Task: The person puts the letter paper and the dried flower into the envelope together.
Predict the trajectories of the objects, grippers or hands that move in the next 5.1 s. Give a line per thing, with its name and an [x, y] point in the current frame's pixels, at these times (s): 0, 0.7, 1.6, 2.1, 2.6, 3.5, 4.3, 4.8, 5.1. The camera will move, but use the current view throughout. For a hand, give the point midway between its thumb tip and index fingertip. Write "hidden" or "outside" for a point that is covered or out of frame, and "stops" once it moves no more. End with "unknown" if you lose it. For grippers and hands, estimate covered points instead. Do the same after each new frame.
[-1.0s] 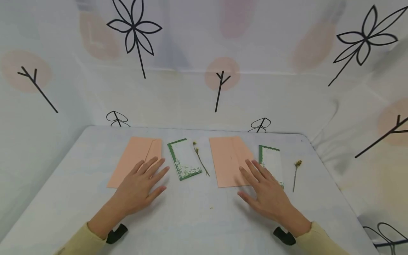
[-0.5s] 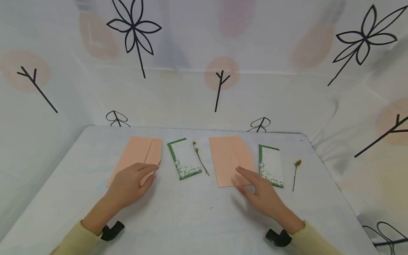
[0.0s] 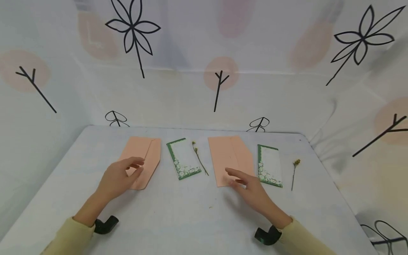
right hand: [232, 176] [210, 175] [180, 170] [171, 166] [158, 163] [151, 174] [150, 177] unknown

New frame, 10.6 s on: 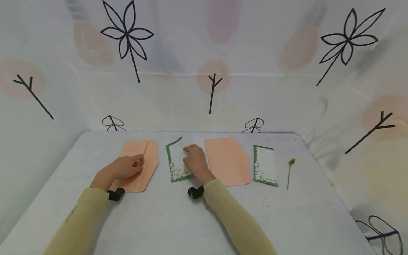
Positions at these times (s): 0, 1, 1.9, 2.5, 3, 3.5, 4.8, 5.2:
green-bordered letter paper: [180, 160] [175, 161] [158, 161] [153, 163] [149, 164] [148, 164] stops
right hand: [190, 154] [187, 152] [172, 158] [165, 160] [162, 160] [160, 160] [155, 163] [154, 163]

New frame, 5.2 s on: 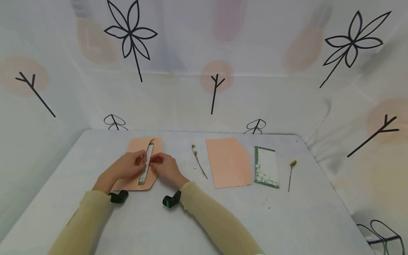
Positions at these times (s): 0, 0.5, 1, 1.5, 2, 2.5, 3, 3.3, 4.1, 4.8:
right hand: [155, 162] [153, 159] [156, 159] [163, 157] [176, 153] [199, 151] [202, 159] stops

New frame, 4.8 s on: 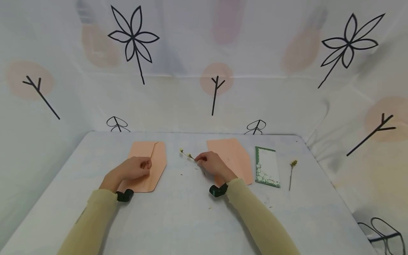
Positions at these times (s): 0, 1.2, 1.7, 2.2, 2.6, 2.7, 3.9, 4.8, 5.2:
dried flower with two buds: [195, 161] [180, 158] [168, 160] [155, 160] [152, 162] [153, 162] [149, 163] stops
right hand: [202, 162] [185, 160] [172, 161] [160, 162] [158, 164] [158, 164] [154, 163] stops

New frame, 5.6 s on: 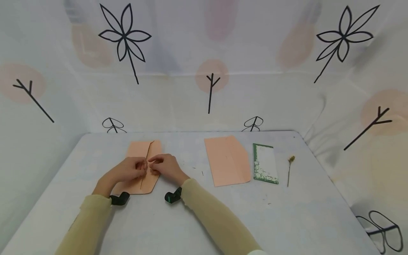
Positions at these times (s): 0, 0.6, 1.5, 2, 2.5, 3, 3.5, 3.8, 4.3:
left hand: [149, 172] [152, 173] [152, 173] [152, 173] [152, 173] [152, 173] [152, 173] [154, 171] [178, 172]
right hand: [154, 165] [155, 162] [186, 158] [212, 154] [238, 155] [252, 161] [248, 167] [246, 170] [244, 172]

